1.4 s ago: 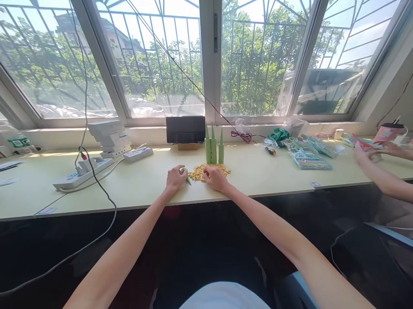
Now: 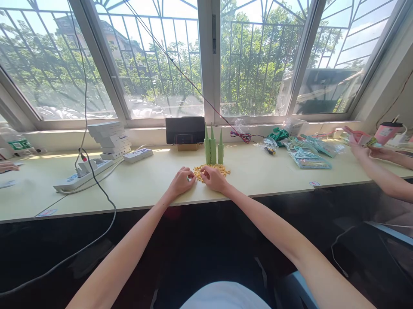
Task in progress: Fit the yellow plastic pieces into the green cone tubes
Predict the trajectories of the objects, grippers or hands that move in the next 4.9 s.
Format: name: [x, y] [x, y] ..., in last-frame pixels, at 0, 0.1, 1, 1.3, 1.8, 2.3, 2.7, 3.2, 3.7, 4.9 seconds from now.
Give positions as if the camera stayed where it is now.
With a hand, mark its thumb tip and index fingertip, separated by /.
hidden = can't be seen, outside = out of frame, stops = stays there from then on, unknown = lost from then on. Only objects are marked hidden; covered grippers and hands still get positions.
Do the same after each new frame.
green cone tube: [190, 179] [190, 179] hidden hidden [190, 177] [186, 179] [186, 175] [184, 176] [184, 170] [186, 178]
left hand: [196, 176]/[194, 181] [196, 176]/[194, 180] [195, 173]/[196, 176] [195, 173]/[197, 176] [197, 174]/[197, 176] [185, 169]/[185, 169] [189, 172]/[184, 169] [186, 173]/[183, 173] [188, 169]/[187, 168] [192, 169]/[188, 170]
right hand: [202, 175]/[200, 174] [201, 175]/[199, 174] [203, 174]/[201, 173] [203, 172]/[200, 171] [201, 175]/[200, 177] [206, 170]/[204, 175] [206, 171]/[204, 173] [207, 171]/[204, 172] [207, 169]/[204, 170] [204, 170]/[202, 171]

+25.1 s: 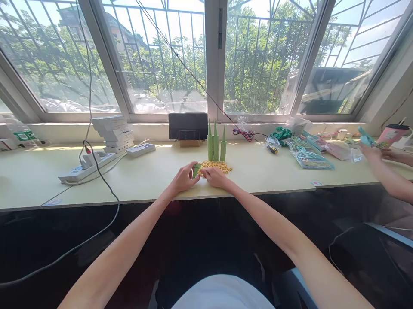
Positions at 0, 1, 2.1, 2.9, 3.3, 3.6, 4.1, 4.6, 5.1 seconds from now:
green cone tube: [224, 136] [224, 136] [224, 136] [224, 136] [223, 136] [223, 136] [225, 126] [223, 133] [226, 130]
left hand: [199, 175]/[200, 165] [197, 171]/[195, 161] [195, 171]/[196, 168] [195, 169]/[195, 169] stops
right hand: [201, 170]/[204, 179] [203, 166]/[207, 175] [207, 169]/[207, 171] [226, 146]/[226, 143] [220, 142]/[225, 135] [220, 144]/[223, 139] [222, 133]/[223, 130] [220, 138]/[220, 135] [222, 134]/[224, 133]

